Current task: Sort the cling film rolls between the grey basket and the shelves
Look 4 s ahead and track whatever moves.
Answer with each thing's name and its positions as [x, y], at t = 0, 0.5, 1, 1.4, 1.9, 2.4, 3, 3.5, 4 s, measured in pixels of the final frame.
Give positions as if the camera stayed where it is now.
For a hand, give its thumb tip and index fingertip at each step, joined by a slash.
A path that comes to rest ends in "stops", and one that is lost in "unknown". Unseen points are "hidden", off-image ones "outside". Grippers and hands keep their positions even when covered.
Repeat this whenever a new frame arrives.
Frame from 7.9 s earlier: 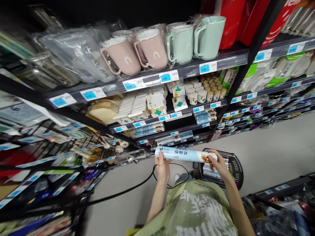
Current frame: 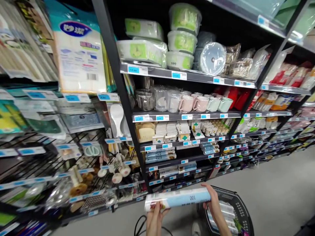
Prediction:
blue and white cling film roll: [178, 198] [183, 197] [181, 191] [192, 183] [198, 198] [195, 199] [194, 199] [194, 202] [183, 205]
left hand: [158, 198]/[158, 192] [161, 195]/[161, 199] [174, 194]/[172, 185] [191, 217]/[187, 202] [177, 212]/[171, 200] [163, 212]/[163, 201] [162, 212]/[162, 201] [164, 216]/[163, 204] [153, 208]/[152, 202]
right hand: [207, 184]/[201, 186] [212, 193]/[207, 187] unknown

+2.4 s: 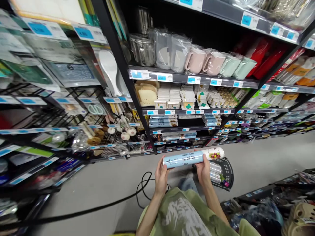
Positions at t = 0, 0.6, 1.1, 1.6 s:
blue and white cling film roll: [193, 158] [192, 158] [191, 160] [182, 161]
left hand: [164, 163]/[164, 156] [163, 163]/[163, 156] [165, 166]/[164, 158] [156, 160]/[155, 156]
right hand: [203, 154]/[200, 148] [201, 154]/[199, 149] [215, 150]/[212, 150] [202, 163]/[204, 157]

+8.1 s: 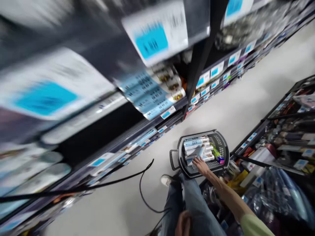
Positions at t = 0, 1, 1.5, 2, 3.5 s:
left hand: [188, 216]/[190, 212] outside unknown

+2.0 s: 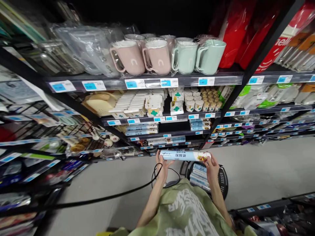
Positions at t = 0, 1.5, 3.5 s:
blue and white cling film roll: [185, 156] [186, 156] [150, 169]
left hand: [161, 154]/[161, 149] [167, 159]/[164, 150] [128, 171]/[131, 170]
right hand: [208, 156]/[208, 153] [211, 157]/[211, 158] [169, 168]/[168, 165]

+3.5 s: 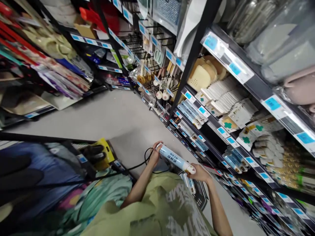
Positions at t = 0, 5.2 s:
right hand: [188, 176]/[189, 171] [186, 180]/[184, 181]

